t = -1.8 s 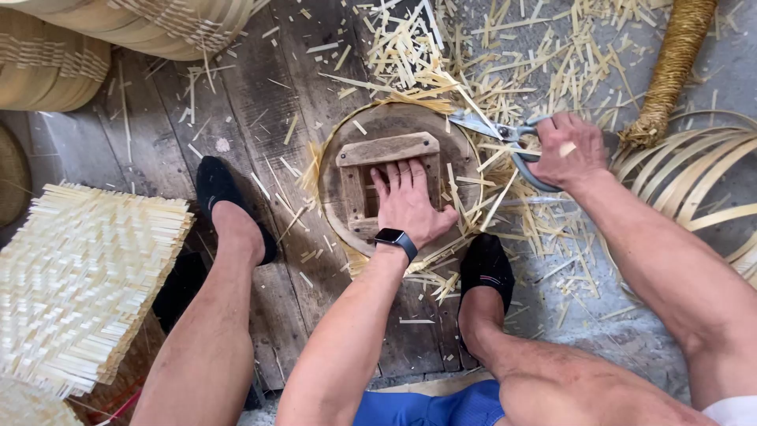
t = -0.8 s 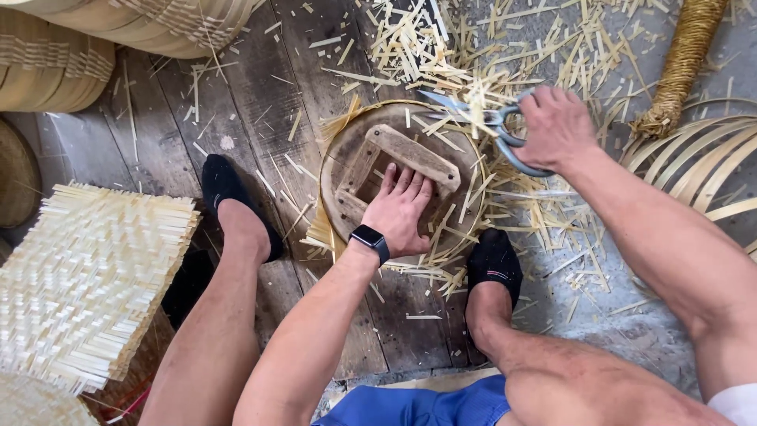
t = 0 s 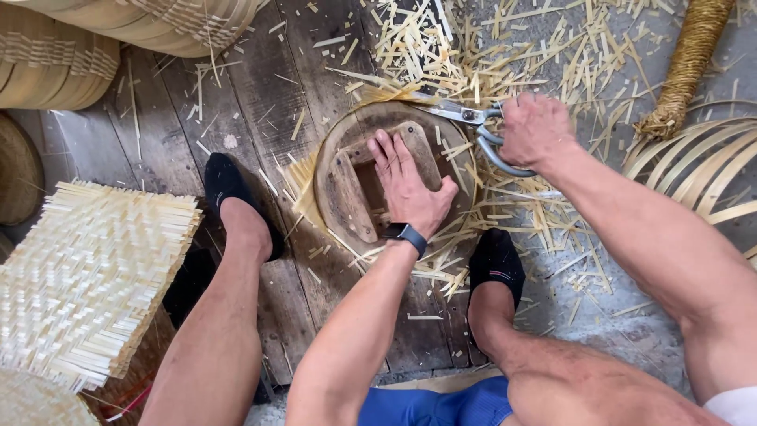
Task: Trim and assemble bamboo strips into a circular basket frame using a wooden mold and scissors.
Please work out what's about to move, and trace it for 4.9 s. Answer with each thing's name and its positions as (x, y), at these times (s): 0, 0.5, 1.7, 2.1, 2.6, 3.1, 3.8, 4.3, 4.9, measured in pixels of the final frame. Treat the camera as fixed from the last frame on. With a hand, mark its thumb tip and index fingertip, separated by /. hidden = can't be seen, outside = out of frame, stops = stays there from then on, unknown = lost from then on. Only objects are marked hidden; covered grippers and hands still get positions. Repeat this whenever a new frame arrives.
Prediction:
large metal scissors: (471, 116) (482, 117) (502, 116) (502, 115) (510, 114) (488, 113) (508, 116) (472, 121) (562, 82)
round wooden mold: (396, 181) (401, 180) (399, 173) (400, 175) (402, 178) (398, 182) (399, 191) (403, 197) (411, 192)
round woven bamboo tray: (396, 181) (401, 180) (399, 173) (400, 175) (402, 178) (399, 182) (399, 191) (403, 197) (411, 195)
left hand: (447, 178)/(392, 132) (448, 205)/(421, 139) (456, 201)/(413, 152) (443, 223)/(420, 161) (426, 244)/(427, 181) (403, 254)/(426, 191) (381, 246)/(423, 216) (378, 250)/(417, 230) (443, 110)/(437, 103)
right hand: (503, 132)/(520, 117) (508, 127)/(535, 122) (514, 131)/(553, 123) (540, 116)/(560, 128) (544, 112)/(564, 125) (523, 118)/(540, 125) (523, 133)/(551, 135) (507, 135)/(515, 128) (487, 177)/(493, 179)

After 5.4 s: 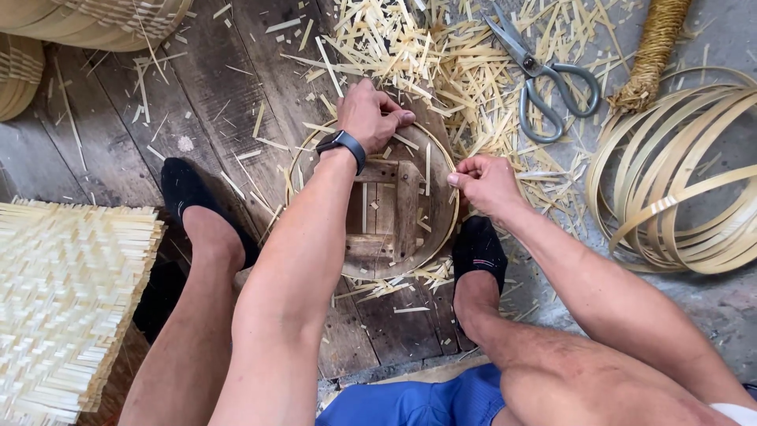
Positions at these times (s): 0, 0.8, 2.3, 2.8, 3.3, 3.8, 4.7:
round wooden mold: (378, 195) (361, 208) (354, 166) (475, 207) (420, 197) (388, 192) (388, 192)
round woven bamboo tray: (376, 195) (363, 207) (355, 164) (322, 136) (291, 128) (381, 156) hidden
left hand: (412, 119)/(397, 118) (290, 173)/(285, 173) (293, 216)/(283, 207) (250, 216)/(237, 170) (135, 161)/(188, 171) (324, 145)/(292, 126) unknown
right hand: (451, 179)/(457, 177) (447, 209)/(451, 204) (359, 196)/(366, 167) (565, 184)/(510, 134) (480, 181)/(437, 170) (461, 234)/(465, 233) (467, 241)/(470, 237)

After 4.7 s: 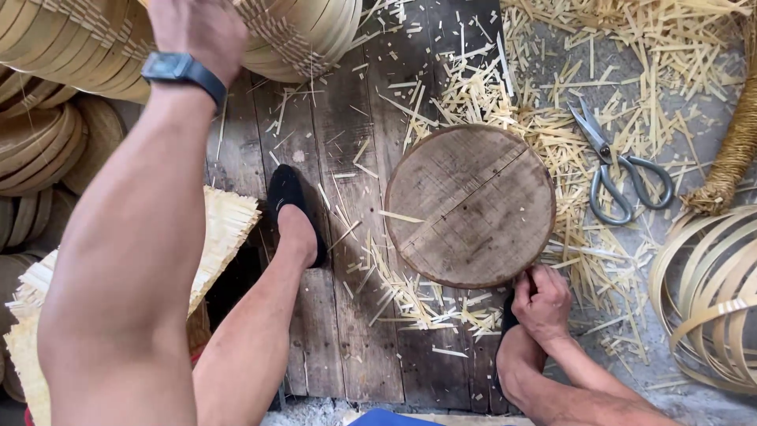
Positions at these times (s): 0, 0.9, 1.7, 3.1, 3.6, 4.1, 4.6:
square woven bamboo mat: (215, 237) (215, 237) (237, 197) (523, 201) (467, 188) (457, 181) (454, 204)
bamboo hoop: (724, 310) (724, 310) (724, 310) (724, 310) (724, 310) outside outside
right hand: (524, 274)/(527, 272) (527, 277)/(530, 272) (542, 263)/(540, 261) (462, 247)/(463, 202) (479, 246)/(486, 203) outside outside

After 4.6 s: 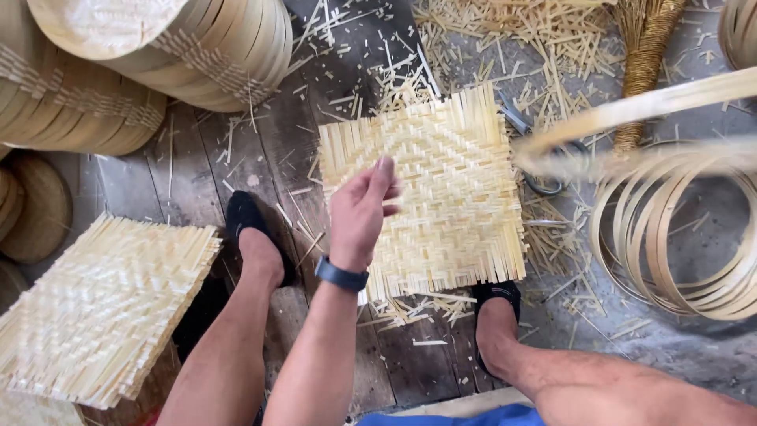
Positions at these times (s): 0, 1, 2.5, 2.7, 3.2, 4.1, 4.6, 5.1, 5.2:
square woven bamboo mat: (423, 195) (423, 195) (423, 195) (423, 195) (423, 195) (402, 172) (416, 188) stops
bamboo hoop: (651, 130) (379, 178) (411, 191) (412, 187) (409, 189) (403, 176) (417, 190) stops
left hand: (376, 162)/(378, 164) (276, 175)/(287, 188) (343, 213)/(337, 207) (344, 214)/(338, 207) (339, 215)/(334, 208) (384, 109)/(389, 106) (384, 112)/(380, 125) (356, 132)/(359, 152) (349, 134)/(344, 138)
right hand: (686, 158)/(671, 151) (487, 112)/(473, 100) (487, 161)/(489, 157) (488, 162)/(491, 158) (482, 163)/(487, 157) (391, 156)/(392, 131) (428, 89)/(440, 112) (462, 115)/(475, 136) (467, 120)/(478, 135)

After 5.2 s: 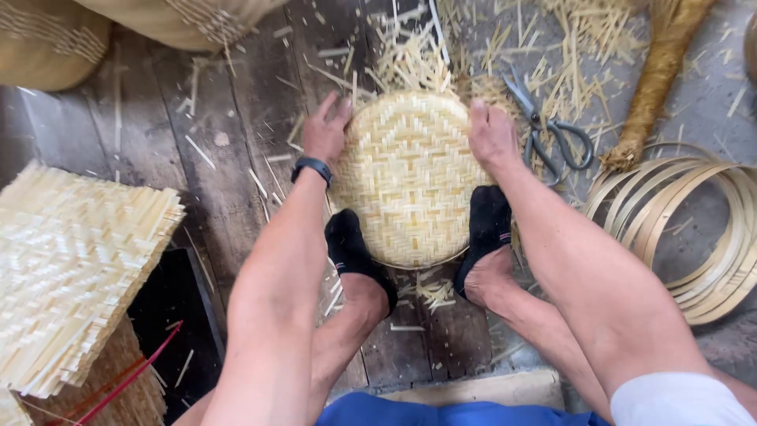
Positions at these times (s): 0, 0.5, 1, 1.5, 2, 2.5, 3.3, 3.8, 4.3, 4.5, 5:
large metal scissors: (536, 120) (536, 120) (536, 120) (536, 120) (523, 136) (516, 183) (479, 155) (484, 158) (490, 157) (476, 149) (475, 152)
round wooden mold: hidden hidden hidden (432, 212) (408, 199) (394, 188) (399, 198) (397, 198) (393, 194) stops
square woven bamboo mat: (410, 178) (410, 177) (408, 226) (431, 211) (408, 202) (394, 190) (399, 198) (397, 198) (393, 194) stops
bamboo hoop: (410, 180) (410, 180) (408, 229) (431, 211) (408, 202) (394, 190) (399, 198) (397, 198) (393, 194) stops
left hand: (341, 103)/(333, 105) (279, 166)/(286, 175) (314, 201)/(326, 206) (298, 185)/(343, 187) (437, 157)/(369, 150) (445, 201)/(421, 146) (444, 217)/(432, 155) (428, 235)/(447, 179) (420, 243)/(432, 190) (450, 210)/(403, 174) (435, 233)/(410, 181)
right hand: (479, 103)/(485, 120) (638, 139)/(653, 142) (496, 192)/(468, 198) (543, 174)/(501, 182) (538, 182)/(559, 160) (509, 202)/(533, 189) (501, 169)/(518, 164) (505, 168)/(522, 165) (504, 169)/(529, 169) (475, 167)/(509, 147) (484, 169)/(513, 149)

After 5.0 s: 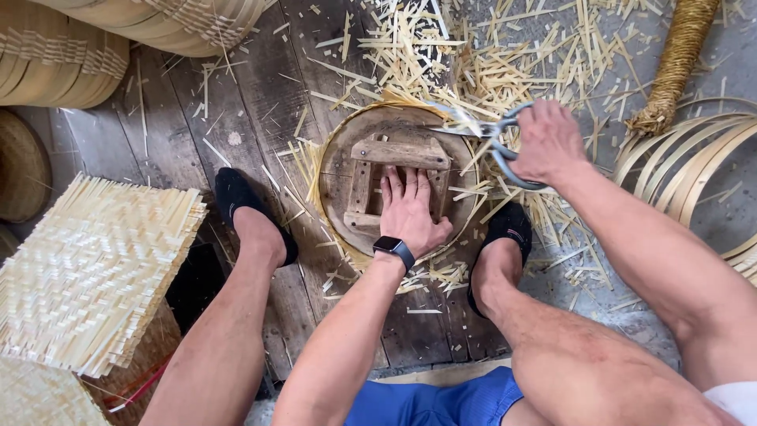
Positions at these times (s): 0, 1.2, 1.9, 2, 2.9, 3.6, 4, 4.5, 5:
large metal scissors: (488, 130) (494, 125) (488, 129) (471, 121) (484, 127) (477, 120) (466, 118) (465, 116) (460, 119)
left hand: (444, 220)/(417, 170) (408, 241)/(419, 190) (436, 212)/(411, 150) (436, 212)/(412, 149) (455, 189)/(394, 160) (445, 211)/(405, 158) (438, 226)/(413, 163) (414, 239)/(420, 178) (398, 231)/(423, 191)
right hand: (498, 149)/(530, 124) (516, 143)/(542, 137) (495, 148)/(532, 123) (484, 145)/(522, 118) (494, 146)/(525, 123) (506, 139)/(527, 122) (487, 134)/(518, 114) (488, 133)/(521, 115) (485, 141)/(513, 115)

